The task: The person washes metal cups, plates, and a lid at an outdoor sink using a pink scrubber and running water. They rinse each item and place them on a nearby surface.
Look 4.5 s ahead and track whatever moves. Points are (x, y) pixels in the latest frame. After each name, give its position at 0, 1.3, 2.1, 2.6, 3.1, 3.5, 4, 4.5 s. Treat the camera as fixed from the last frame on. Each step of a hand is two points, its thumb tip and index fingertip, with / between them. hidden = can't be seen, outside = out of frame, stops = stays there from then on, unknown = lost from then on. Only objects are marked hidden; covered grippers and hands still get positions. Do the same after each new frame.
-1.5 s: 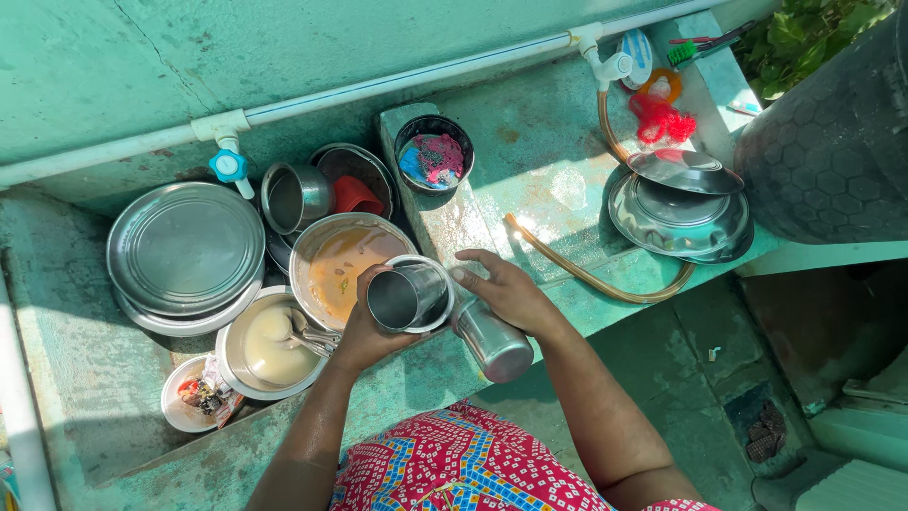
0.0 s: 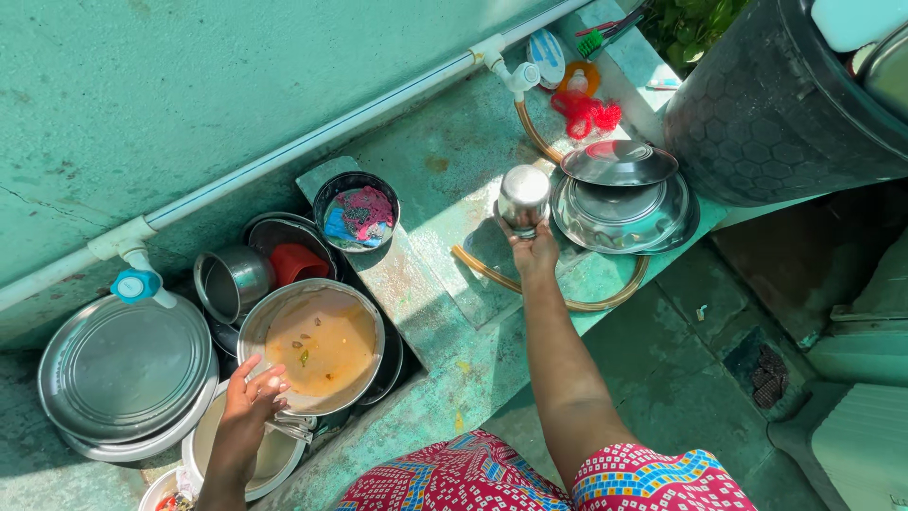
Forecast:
steel tumbler: (524, 197) (515, 178) (455, 193) stops
round ridged steel lid: (123, 368) (123, 368) (123, 368) (119, 370) (113, 385) (135, 433) (165, 375) (174, 374)
blue tap knob: (133, 287) (133, 287) (133, 287) (133, 287) (133, 287) (133, 287) (114, 291) (118, 298)
left hand: (271, 381)/(259, 357) (196, 502)/(182, 488) outside outside outside (121, 495)/(113, 488) (87, 439)/(97, 429) (98, 443)/(109, 429)
right hand: (545, 215)/(535, 203) (525, 196)/(526, 191) (190, 367)/(190, 356) (193, 348)/(199, 329) (168, 373)/(173, 342) (189, 364)/(192, 351) (119, 314)/(97, 272) (179, 382)/(174, 335)

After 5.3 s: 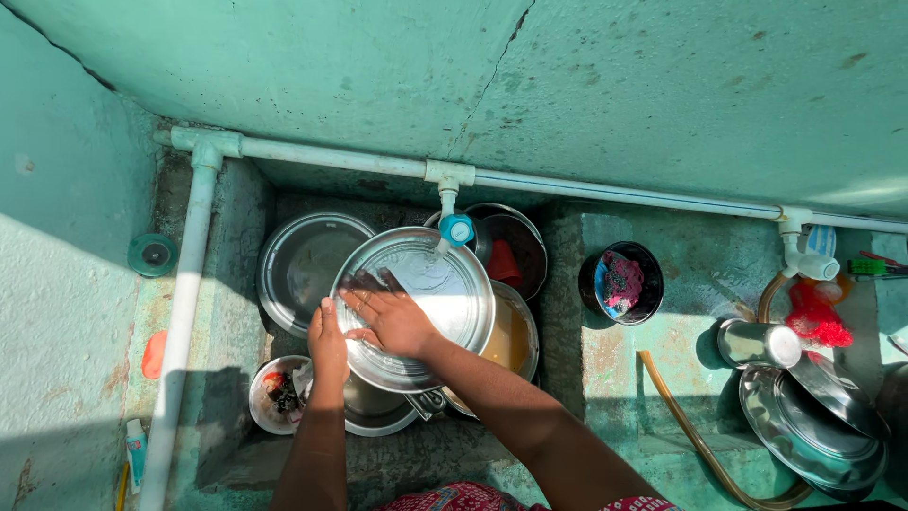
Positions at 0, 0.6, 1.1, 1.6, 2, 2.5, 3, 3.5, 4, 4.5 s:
round ridged steel lid: (413, 308) (397, 322) (368, 279) (446, 280) (412, 302) (403, 318) (418, 291) (415, 296) (482, 264) (478, 361)
left hand: (323, 303)/(341, 303) (303, 299)/(321, 299) (289, 306)/(288, 303) (368, 269)/(373, 267) (328, 299)/(338, 296) (316, 317)/(328, 313) (333, 274)/(344, 275) (350, 279)/(345, 263) (417, 278)/(401, 255) (405, 276)/(428, 285)
right hand: (350, 337)/(340, 294) (446, 327)/(446, 307) (455, 249)/(430, 253) (524, 283)/(510, 279) (491, 289)/(496, 283) (373, 277)/(386, 240) (483, 293)/(486, 277) (491, 294)/(480, 294) (536, 311)/(528, 303) (539, 435)/(535, 432)

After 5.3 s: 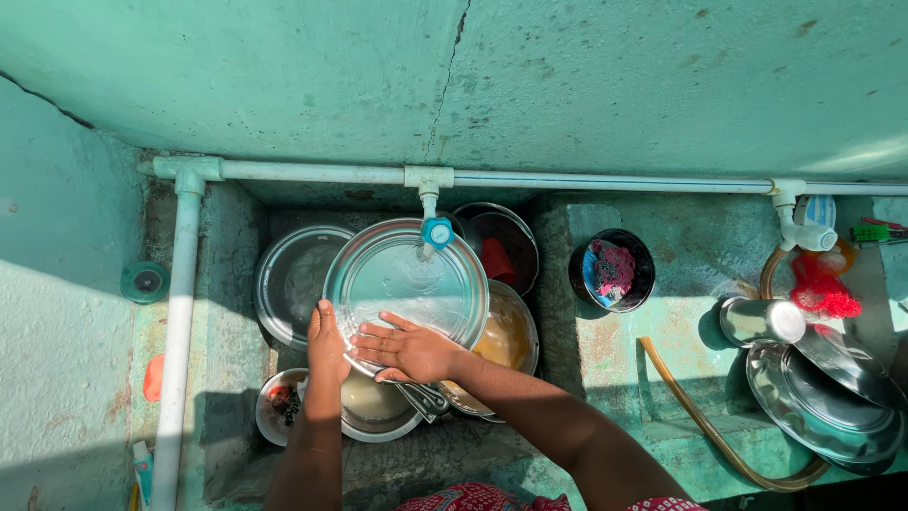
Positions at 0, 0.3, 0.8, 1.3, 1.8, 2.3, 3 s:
round ridged steel lid: (406, 298) (336, 317) (300, 354) (429, 432) (835, 398) (903, 411) (850, 402)
blue tap knob: (437, 233) (437, 233) (419, 223) (437, 227) stops
left hand: (320, 301)/(339, 299) (268, 332)/(265, 316) (245, 383)/(239, 345) (405, 471)/(443, 450) (397, 414)/(383, 390) (408, 408)/(385, 388) (413, 409)/(390, 391)
right hand: (377, 384)/(353, 353) (438, 295)/(424, 271) (402, 222)/(434, 233) (509, 372)/(493, 371) (892, 485)/(886, 463) outside (873, 452)/(889, 458)

